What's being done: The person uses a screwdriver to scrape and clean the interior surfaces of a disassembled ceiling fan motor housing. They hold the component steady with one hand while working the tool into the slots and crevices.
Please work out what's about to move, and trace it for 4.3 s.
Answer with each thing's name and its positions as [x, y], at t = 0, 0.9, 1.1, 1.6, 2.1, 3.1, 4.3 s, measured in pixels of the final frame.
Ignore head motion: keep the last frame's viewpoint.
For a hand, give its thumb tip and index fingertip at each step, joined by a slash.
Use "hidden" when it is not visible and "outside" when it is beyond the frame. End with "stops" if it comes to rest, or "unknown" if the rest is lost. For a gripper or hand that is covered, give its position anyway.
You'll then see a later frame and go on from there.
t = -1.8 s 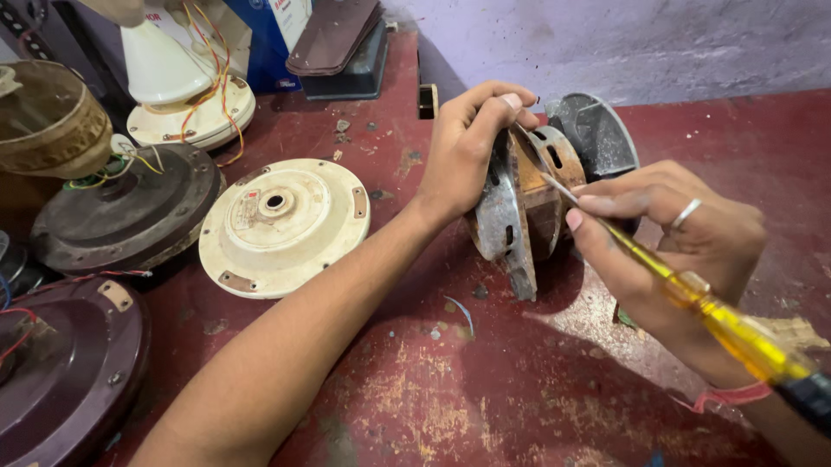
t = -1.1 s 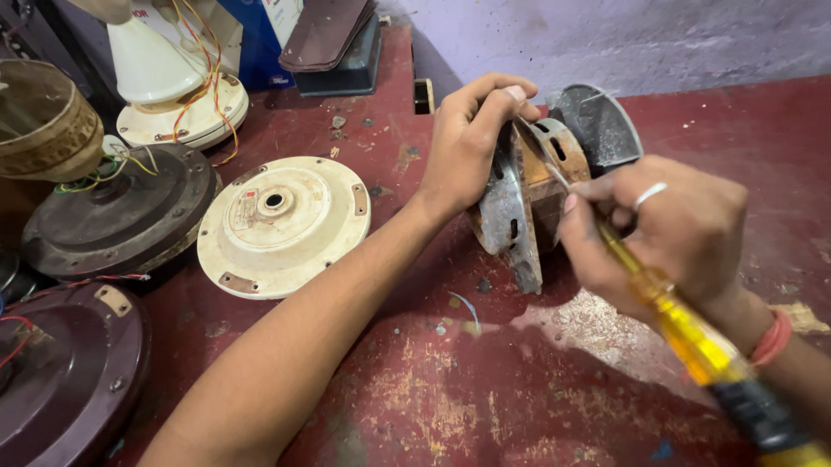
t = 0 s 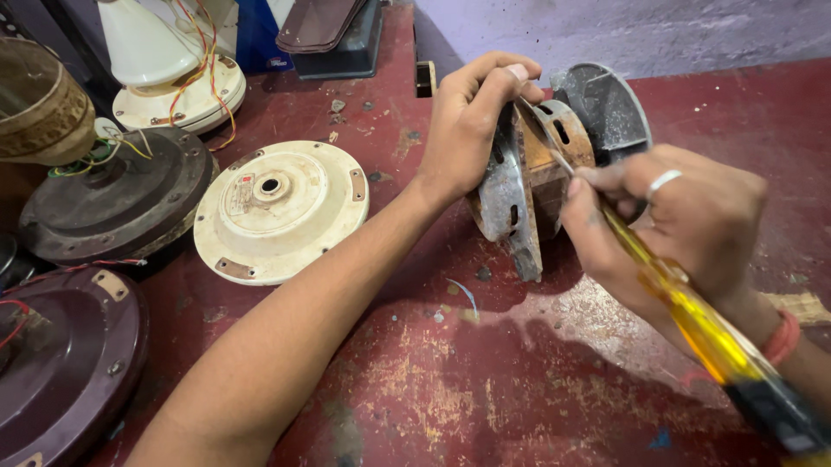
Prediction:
yellow-handled screwdriver with black tape: [669, 285] [658, 274] [646, 235] [655, 256] [619, 221] [630, 226] [635, 217]
right hand: [576, 174]/[595, 187] [567, 155]/[585, 166] [570, 152]/[588, 164] [569, 149]/[586, 166] [544, 146]/[569, 158] [566, 182]/[576, 156] [552, 174]/[581, 160]

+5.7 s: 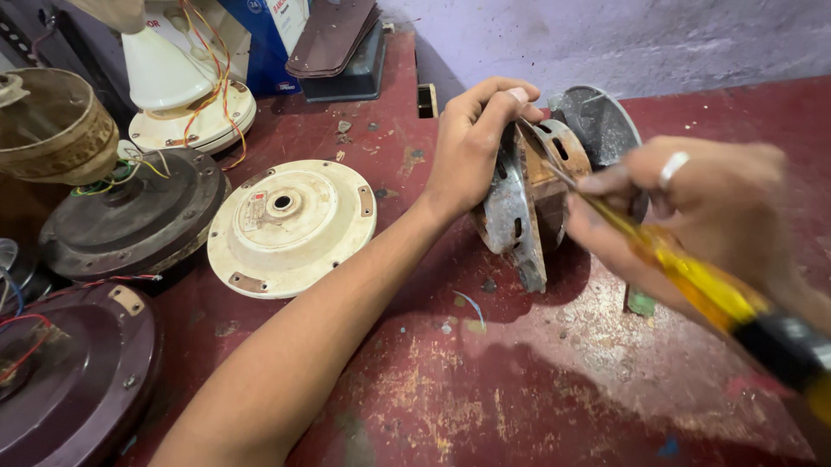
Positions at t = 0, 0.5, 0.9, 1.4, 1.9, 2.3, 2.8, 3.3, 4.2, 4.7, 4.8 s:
yellow-handled screwdriver with black tape: [661, 252] [657, 268] [641, 234] [683, 280] [655, 254] [666, 264] [708, 271] [751, 246] [757, 147] [746, 152] [746, 155]
right hand: [572, 195]/[595, 189] [570, 194]/[591, 195] [571, 167]/[584, 179] [584, 201]/[596, 206] [574, 206]/[582, 194] [570, 205]/[577, 188] [610, 186]/[616, 190] [646, 177]/[639, 181] [664, 147]/[646, 156] [649, 144]/[635, 156] [648, 148]/[634, 164]

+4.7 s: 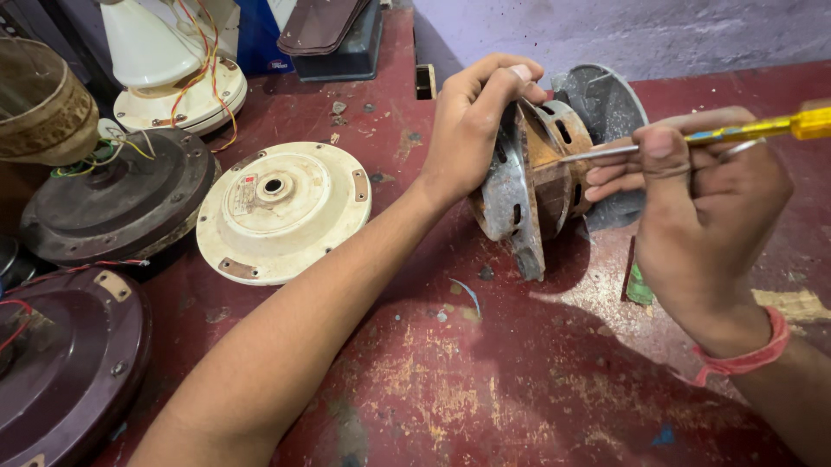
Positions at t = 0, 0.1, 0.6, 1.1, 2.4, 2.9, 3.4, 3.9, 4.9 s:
yellow-handled screwdriver with black tape: [760, 128] [759, 132] [757, 126] [744, 134] [735, 136] [737, 201] [716, 213] [750, 162] [782, 127]
right hand: [656, 118]/[640, 132] [655, 123]/[639, 141] [656, 118]/[637, 138] [646, 127]/[626, 145] [638, 125]/[620, 137] [703, 183]/[673, 175] [686, 194]/[662, 185] [666, 148]/[649, 152] [659, 126]/[675, 123]

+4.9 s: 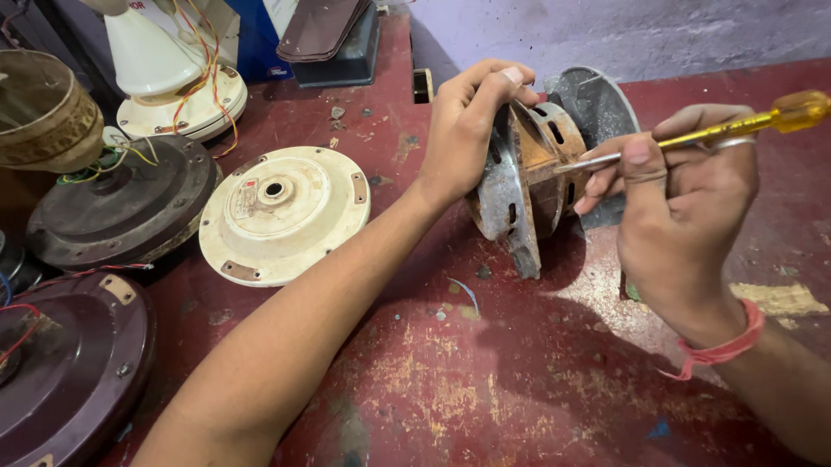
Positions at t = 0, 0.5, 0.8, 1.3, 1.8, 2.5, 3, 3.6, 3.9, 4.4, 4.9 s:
yellow-handled screwdriver with black tape: [749, 125] [760, 127] [761, 123] [756, 123] [752, 124] [745, 125] [746, 121] [745, 127] [729, 131] [732, 123] [748, 118]
right hand: [636, 127]/[651, 124] [644, 123]/[656, 133] [635, 123]/[639, 137] [637, 128]/[651, 132] [633, 130]/[645, 132] [627, 129]/[632, 136] [630, 121]/[634, 129] [629, 125]/[636, 127] [621, 125]/[635, 135] stops

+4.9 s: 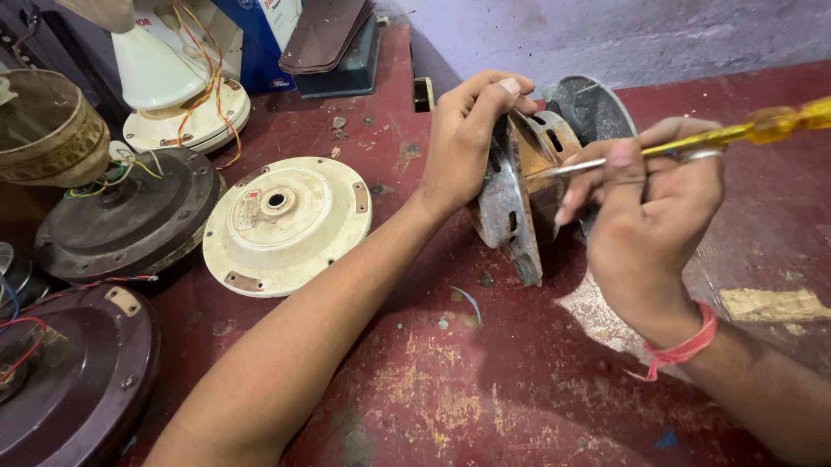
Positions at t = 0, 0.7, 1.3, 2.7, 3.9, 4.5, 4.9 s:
yellow-handled screwdriver with black tape: [735, 132] [727, 130] [712, 145] [742, 149] [745, 149] [726, 151] [743, 147]
right hand: [616, 137]/[623, 150] [609, 140]/[619, 150] [606, 142]/[622, 151] [636, 146]/[645, 154] [639, 135]/[646, 144] stops

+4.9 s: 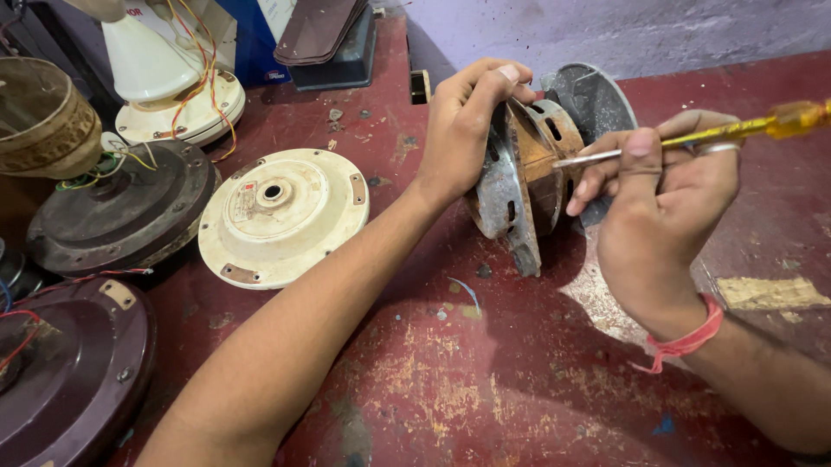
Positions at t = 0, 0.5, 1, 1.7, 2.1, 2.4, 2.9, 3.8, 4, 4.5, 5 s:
yellow-handled screwdriver with black tape: [749, 126] [752, 128] [755, 125] [763, 126] [752, 132] [759, 125] [760, 119] [754, 118] [754, 112] [753, 130] [638, 300]
right hand: [637, 120]/[648, 130] [639, 130]/[647, 136] [643, 125]/[652, 128] [652, 121]/[669, 122] [636, 129]/[653, 133] [648, 117]/[658, 126] [647, 122]/[666, 123] [587, 150]/[597, 143] [590, 149]/[601, 148] [583, 153]/[601, 155] [540, 193]/[549, 192]

